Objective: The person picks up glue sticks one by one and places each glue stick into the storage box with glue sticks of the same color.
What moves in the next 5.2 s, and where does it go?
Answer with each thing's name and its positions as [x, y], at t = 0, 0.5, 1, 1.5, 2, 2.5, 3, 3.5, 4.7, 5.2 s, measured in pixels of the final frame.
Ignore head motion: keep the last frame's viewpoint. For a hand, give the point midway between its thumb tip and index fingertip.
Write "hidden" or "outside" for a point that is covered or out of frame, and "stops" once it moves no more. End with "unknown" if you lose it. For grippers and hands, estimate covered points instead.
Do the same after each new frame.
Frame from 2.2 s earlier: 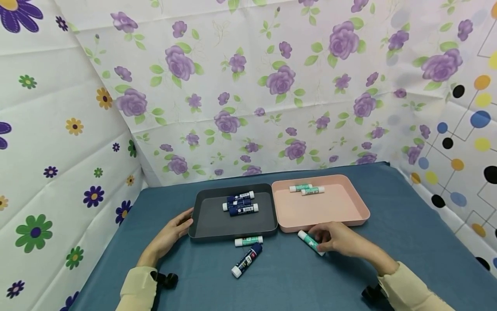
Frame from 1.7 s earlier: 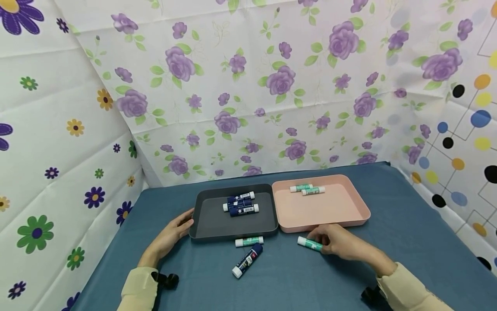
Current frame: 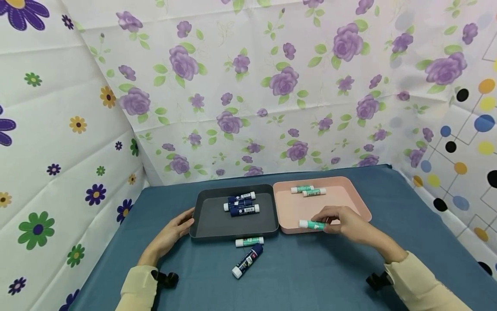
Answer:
green glue stick: [314, 225] [317, 203] [312, 184] [309, 186] [307, 192] [308, 196] stops
right hand: [311, 223] [314, 201] [312, 183] [308, 183] [307, 189] [308, 192] [307, 195] [309, 194] [296, 195] [286, 212]

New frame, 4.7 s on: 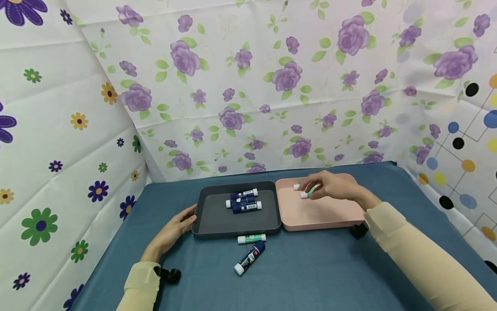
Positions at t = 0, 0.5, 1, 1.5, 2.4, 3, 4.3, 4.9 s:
dark blue glue stick: [250, 257] [250, 257] [250, 257] [250, 257] [249, 258] [249, 259] [251, 235] [247, 208]
right hand: [298, 193] [288, 209] [275, 229] [258, 242] [253, 253] [252, 253] [253, 230] [251, 204]

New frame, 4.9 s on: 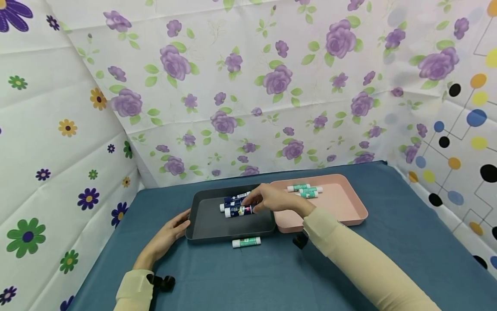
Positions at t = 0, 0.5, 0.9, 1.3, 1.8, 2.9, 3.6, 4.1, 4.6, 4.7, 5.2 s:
dark blue glue stick: [241, 211] [235, 207] [234, 210] [234, 214] [237, 217] [241, 220] [244, 231] stops
right hand: [244, 207] [238, 202] [237, 203] [237, 207] [240, 210] [242, 209] [243, 208] [243, 208] [243, 212] [245, 213] [253, 226]

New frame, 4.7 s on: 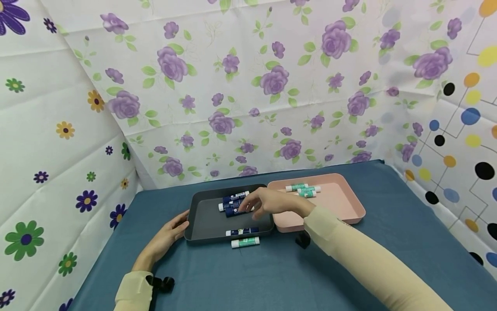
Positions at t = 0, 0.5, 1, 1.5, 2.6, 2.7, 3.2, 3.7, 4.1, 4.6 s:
green glue stick: [245, 242] [245, 242] [245, 242] [246, 243] [246, 257] [246, 258] [248, 258] [249, 251] [254, 239] [272, 210]
right hand: [243, 213] [252, 226] [252, 243] [252, 250] [246, 254] [247, 255] [249, 253] [250, 247] [256, 235] [273, 209]

